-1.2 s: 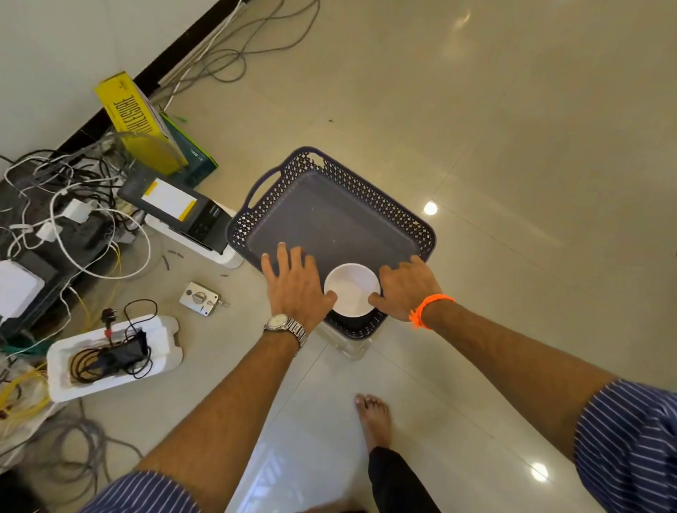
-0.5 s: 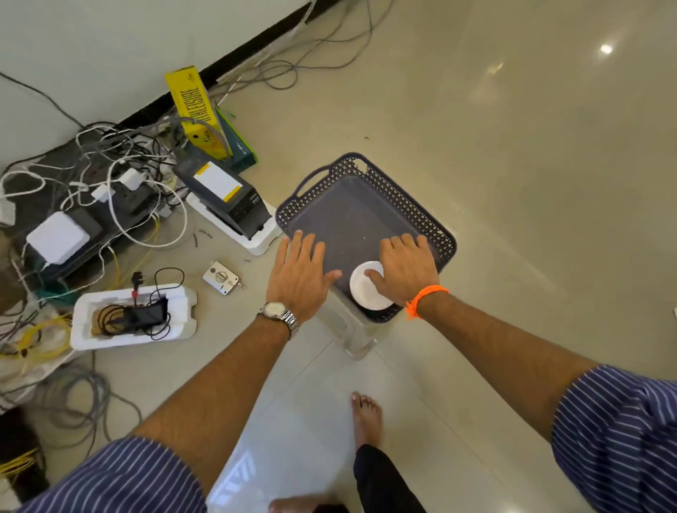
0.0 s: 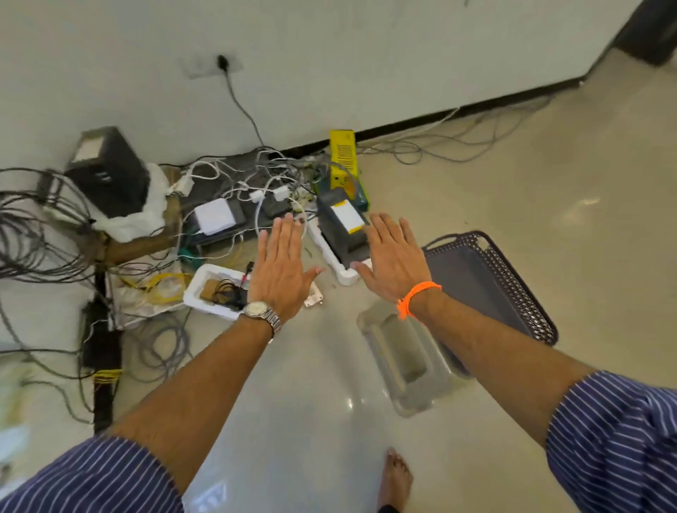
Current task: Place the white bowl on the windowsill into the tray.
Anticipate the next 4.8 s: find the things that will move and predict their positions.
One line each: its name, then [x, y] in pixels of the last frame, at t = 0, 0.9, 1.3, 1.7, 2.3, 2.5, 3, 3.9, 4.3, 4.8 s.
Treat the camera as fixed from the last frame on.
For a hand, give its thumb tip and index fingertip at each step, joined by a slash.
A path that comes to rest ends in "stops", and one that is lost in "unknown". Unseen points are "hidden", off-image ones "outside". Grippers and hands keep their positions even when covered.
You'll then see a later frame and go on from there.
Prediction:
left hand: [319, 265]/[292, 223] outside outside outside [5, 492]/outside [0, 493]/outside [4, 491]/outside outside outside outside
right hand: [354, 263]/[368, 226] outside outside outside outside outside [1, 493]/outside outside outside outside

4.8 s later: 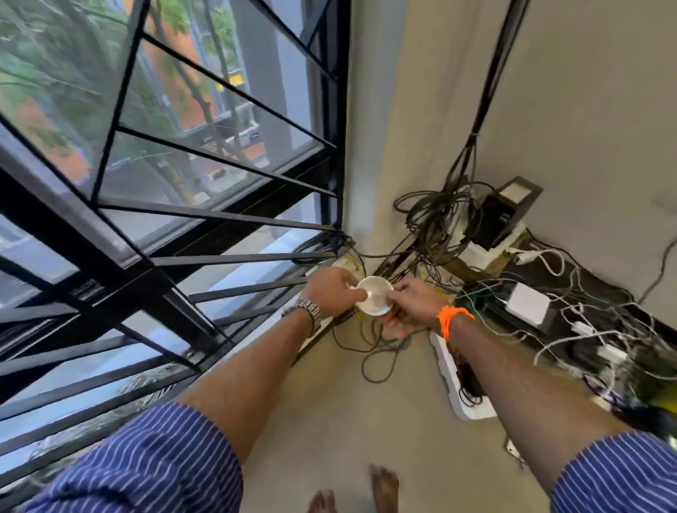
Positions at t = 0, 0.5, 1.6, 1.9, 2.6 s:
small white cup-like bowl: [374, 296] [504, 369] outside outside outside
left hand: [367, 293]/[359, 288] [493, 365]/[474, 355] outside outside outside
right hand: [386, 300]/[387, 302] [518, 389]/[514, 395] outside outside outside

